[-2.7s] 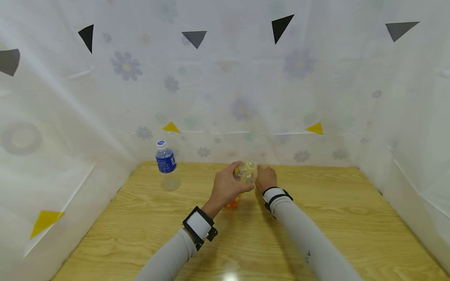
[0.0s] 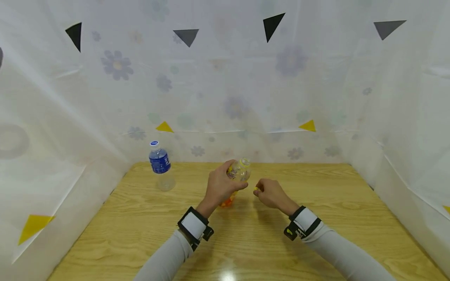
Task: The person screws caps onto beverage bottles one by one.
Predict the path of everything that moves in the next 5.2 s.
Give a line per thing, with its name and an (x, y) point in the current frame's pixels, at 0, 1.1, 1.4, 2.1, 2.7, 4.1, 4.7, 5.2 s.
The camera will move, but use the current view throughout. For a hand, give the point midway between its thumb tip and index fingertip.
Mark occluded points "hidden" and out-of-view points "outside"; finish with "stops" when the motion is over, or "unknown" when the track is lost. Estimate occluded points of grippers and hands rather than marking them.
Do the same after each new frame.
yellow bottle cap: (258, 188) (248, 160) stops
right hand: (257, 190) (248, 160) stops

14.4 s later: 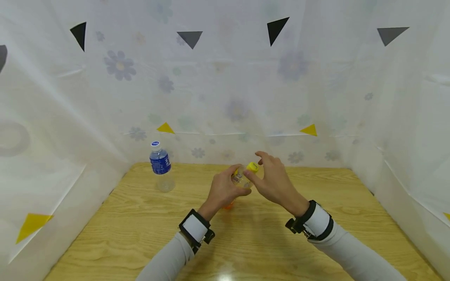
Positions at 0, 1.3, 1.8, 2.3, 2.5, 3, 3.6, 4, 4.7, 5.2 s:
right hand: (251, 164) (255, 170) (254, 172) (256, 172) (255, 172) (251, 168) (254, 170) (254, 170) (256, 173) (251, 168)

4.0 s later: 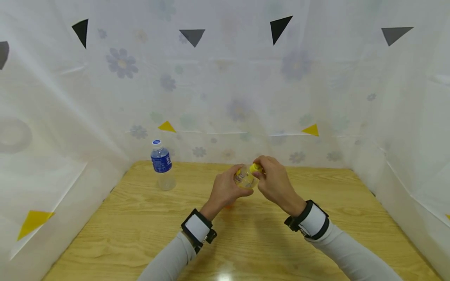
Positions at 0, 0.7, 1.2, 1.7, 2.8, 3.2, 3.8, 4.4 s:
clear bottle with yellow label and orange base: (241, 184) (242, 185) (241, 184) (241, 184) (242, 184) (242, 184) (243, 185) (234, 179)
yellow bottle cap: (255, 168) (257, 167) (255, 168) (255, 169) (256, 168) (256, 168) (257, 168) (244, 158)
left hand: (252, 178) (253, 179) (252, 178) (253, 179) (253, 179) (253, 179) (254, 179) (242, 169)

